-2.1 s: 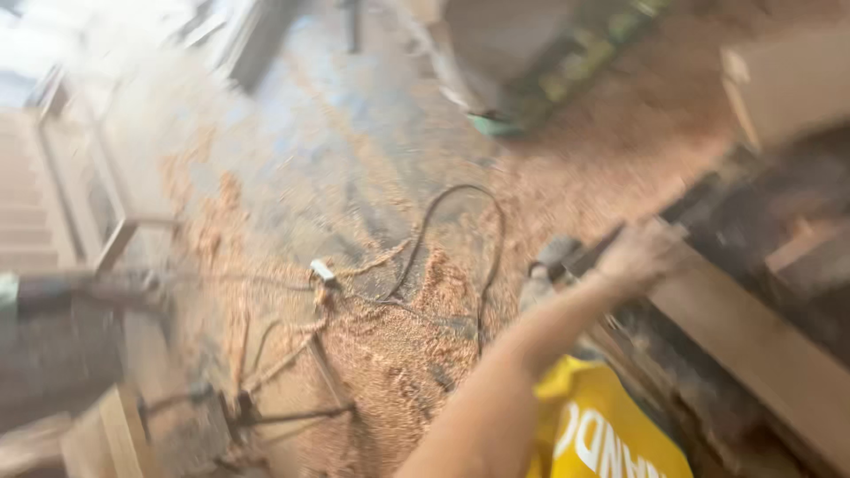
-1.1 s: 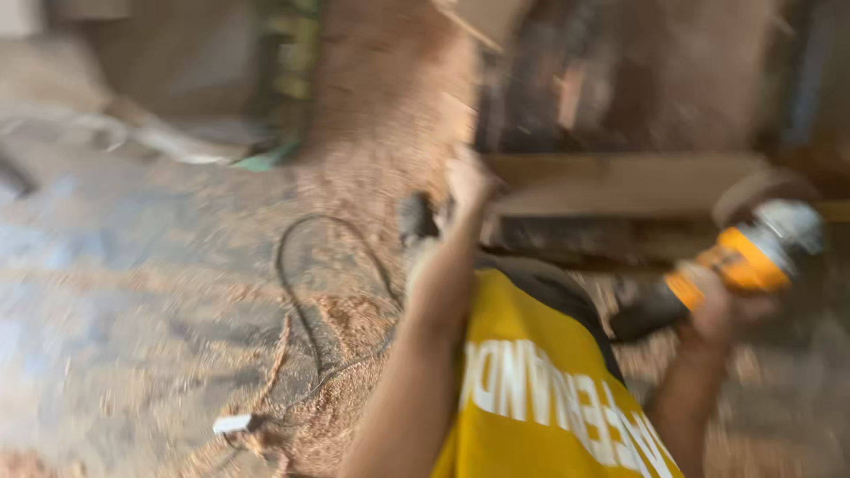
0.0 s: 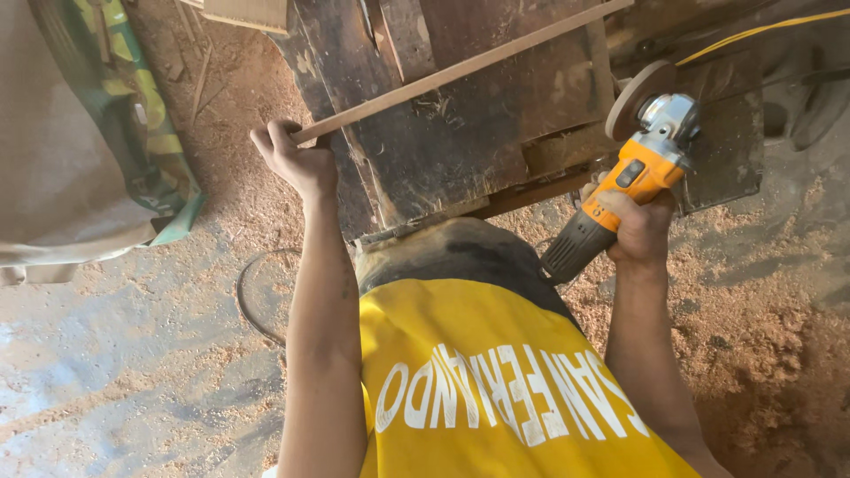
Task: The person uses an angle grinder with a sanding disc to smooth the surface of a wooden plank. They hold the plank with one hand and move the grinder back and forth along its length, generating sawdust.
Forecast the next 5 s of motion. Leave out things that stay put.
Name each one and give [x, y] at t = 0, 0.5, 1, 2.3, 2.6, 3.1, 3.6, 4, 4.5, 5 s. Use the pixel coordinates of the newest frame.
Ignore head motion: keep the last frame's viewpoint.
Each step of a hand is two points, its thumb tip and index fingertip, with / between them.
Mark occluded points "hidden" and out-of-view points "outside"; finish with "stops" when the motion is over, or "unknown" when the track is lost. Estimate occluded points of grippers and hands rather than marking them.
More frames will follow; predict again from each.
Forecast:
orange angle grinder with sanding disc: [635, 175] [540, 186] [413, 193] [520, 134] [617, 98] [682, 102] [419, 159] [374, 173] [495, 153] [660, 105]
long wooden plank with chipped corner: [462, 69] [471, 81] [451, 77] [456, 76] [473, 79] [468, 99] [470, 74] [468, 64] [479, 68] [477, 91]
left hand: [330, 121]/[296, 129] [337, 137]/[327, 126] [345, 142]/[337, 125] [324, 142]/[330, 124] [327, 136]/[332, 128] [320, 153]/[325, 136] [340, 135]/[340, 119] [351, 135]/[340, 120] [333, 137]/[339, 125] [332, 129]/[336, 126]
right hand: [605, 193]/[621, 158] [547, 181]/[530, 161] [403, 191]/[398, 176] [508, 121]/[508, 115] [613, 79]/[604, 84] [693, 64]/[683, 70] [408, 163]/[402, 146] [361, 194]/[366, 173] [482, 161]/[482, 147] [665, 81]/[654, 83]

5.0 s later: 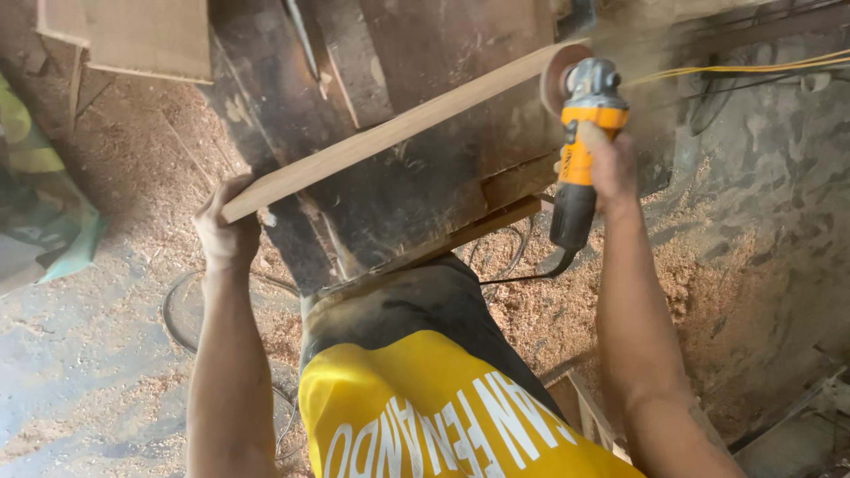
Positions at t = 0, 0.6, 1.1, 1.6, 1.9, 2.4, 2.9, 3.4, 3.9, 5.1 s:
orange angle grinder with sanding disc: [583, 146] [579, 189] [439, 240] [305, 235] [300, 234] [408, 208] [583, 124] [590, 187] [558, 255] [549, 245]
long wooden plank with chipped corner: [405, 126] [423, 133] [405, 106] [397, 104] [396, 106] [404, 98] [393, 118] [391, 107] [407, 149] [423, 141]
left hand: [247, 180]/[252, 176] [257, 205]/[257, 186] [272, 178]/[260, 168] [267, 174]/[252, 157] [257, 179]/[257, 168] [264, 179]/[249, 162] [244, 189]/[235, 181] [249, 200]/[249, 192] [268, 230]/[262, 235] [249, 218]/[248, 199]
right hand: [586, 125]/[577, 121] [590, 173]/[580, 158] [432, 240]/[425, 211] [291, 251]/[293, 219] [288, 257]/[298, 223] [395, 205]/[395, 181] [597, 97]/[582, 97] [615, 173]/[594, 165] [590, 241]/[563, 231] [574, 233]/[551, 220]

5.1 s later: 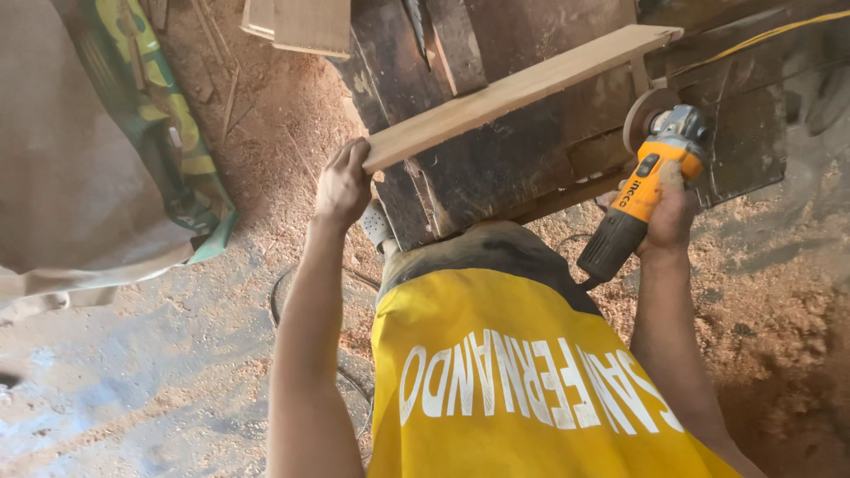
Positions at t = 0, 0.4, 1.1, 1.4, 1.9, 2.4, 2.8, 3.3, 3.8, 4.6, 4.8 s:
orange angle grinder with sanding disc: [647, 183] [583, 170] [388, 180] [426, 185] [545, 142] [686, 102] [668, 99] [429, 176] [422, 189] [682, 107] [720, 90]
long wooden plank with chipped corner: [521, 90] [498, 76] [455, 99] [458, 95] [472, 96] [482, 106] [484, 99] [493, 94] [487, 95] [484, 110] [493, 105]
left hand: [363, 160]/[365, 142] [369, 141]/[365, 133] [363, 147]/[353, 139] [354, 153]/[352, 141] [352, 154]/[354, 140] [353, 152]/[354, 148] [354, 161]/[354, 148] [370, 153]/[366, 143] [365, 162]/[362, 146] [360, 155]/[359, 149] [357, 154]/[358, 148]
right hand: [676, 164]/[648, 160] [581, 165]/[571, 150] [375, 191]/[379, 178] [412, 194]/[415, 182] [533, 134]/[530, 130] [691, 72]/[678, 82] [676, 73]/[662, 76] [419, 185]/[417, 171] [407, 202]/[414, 185] [686, 78]/[670, 88] [733, 54]/[712, 72]

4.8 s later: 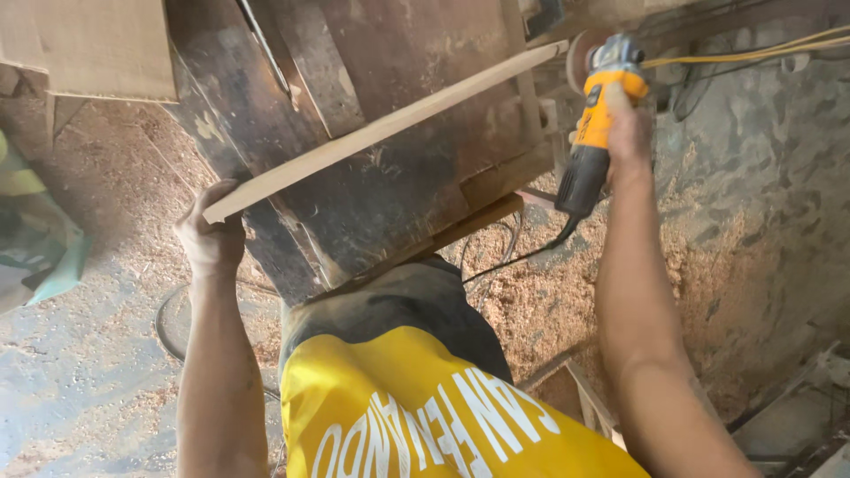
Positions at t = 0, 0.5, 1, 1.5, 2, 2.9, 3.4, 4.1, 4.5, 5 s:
orange angle grinder with sanding disc: [602, 117] [547, 211] [476, 264] [363, 277] [301, 283] [489, 215] [601, 166] [428, 228] [319, 242] [270, 246]
long wooden plank with chipped corner: [388, 126] [408, 138] [395, 136] [359, 143] [349, 145] [381, 161] [394, 157] [406, 98] [387, 106] [370, 112]
left hand: [233, 188]/[232, 182] [252, 197]/[255, 185] [245, 198]/[258, 183] [241, 197]/[241, 179] [246, 199]/[241, 177] [223, 204]/[236, 190] [232, 204]/[240, 192] [265, 178]/[248, 171] [259, 174]/[241, 166] [242, 178]/[228, 169]
right hand: [612, 84]/[595, 97] [560, 194]/[547, 180] [479, 250]/[470, 231] [355, 275]/[351, 253] [288, 299]/[293, 276] [482, 201]/[477, 196] [612, 138]/[598, 143] [419, 223]/[412, 204] [305, 251]/[308, 221] [248, 265]/[262, 231]

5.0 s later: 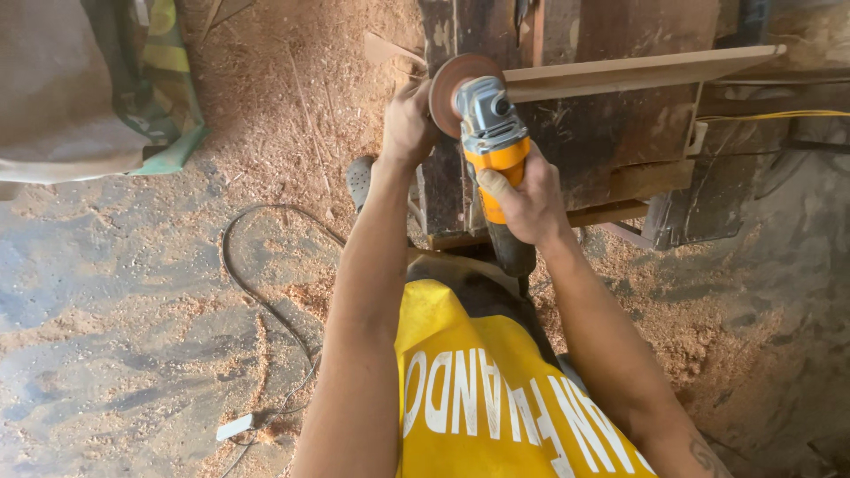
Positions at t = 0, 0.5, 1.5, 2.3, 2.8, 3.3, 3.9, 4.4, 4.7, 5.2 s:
orange angle grinder with sanding disc: [499, 162] [600, 175] [755, 221] [686, 272] [696, 269] [704, 247] [536, 207] [537, 208] [640, 205] [785, 209]
long wooden plank with chipped corner: [608, 74] [615, 77] [643, 99] [637, 133] [649, 104] [639, 106] [596, 128] [581, 122] [590, 124] [606, 141]
left hand: [449, 99]/[442, 87] [437, 107]/[434, 96] [439, 159]/[430, 145] [429, 127]/[394, 96] [427, 82]/[435, 79] [443, 128]/[443, 92] [456, 131]/[451, 110] [444, 127]/[447, 110] [434, 136]/[444, 113] [414, 136]/[418, 119]
right hand: [482, 171]/[488, 148] [598, 164]/[590, 147] [795, 220]/[760, 205] [728, 269]/[694, 245] [739, 264]/[709, 244] [739, 238]/[704, 223] [534, 197]/[519, 186] [528, 205]/[519, 194] [639, 185]/[622, 184] [811, 177]/[781, 187]

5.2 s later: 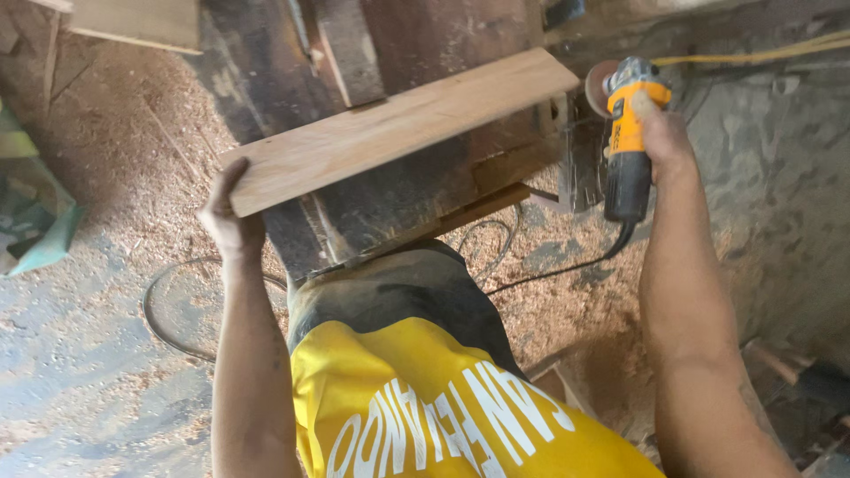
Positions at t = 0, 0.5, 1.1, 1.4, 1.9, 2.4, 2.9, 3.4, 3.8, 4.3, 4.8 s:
orange angle grinder with sanding disc: [632, 130] [591, 222] [582, 252] [563, 238] [530, 216] [437, 316] [305, 372] [317, 337] [276, 297] [500, 313] [549, 331]
long wooden plank with chipped corner: [402, 129] [433, 96] [411, 103] [395, 122] [384, 157] outside outside outside stops
plain light brown wooden plank: [135, 21] [135, 21] [135, 21] [135, 21] [135, 21] [135, 21] [135, 21] [135, 21] [135, 21] outside outside
left hand: [253, 175]/[250, 158] [298, 179]/[279, 175] [290, 174]/[284, 168] [257, 179]/[277, 178] [263, 236]/[277, 228] outside outside outside [40, 263]/[53, 251] [360, 107]/[290, 44] [358, 85]/[258, 21]
right hand: [638, 95]/[624, 110] [617, 203]/[594, 199] [580, 243]/[584, 225] [560, 233]/[561, 206] [541, 216]/[522, 196] [444, 316]/[427, 298] [305, 391]/[295, 350] [320, 358]/[306, 316] [266, 326]/[263, 273] [478, 330]/[498, 284] [530, 339]/[551, 305]

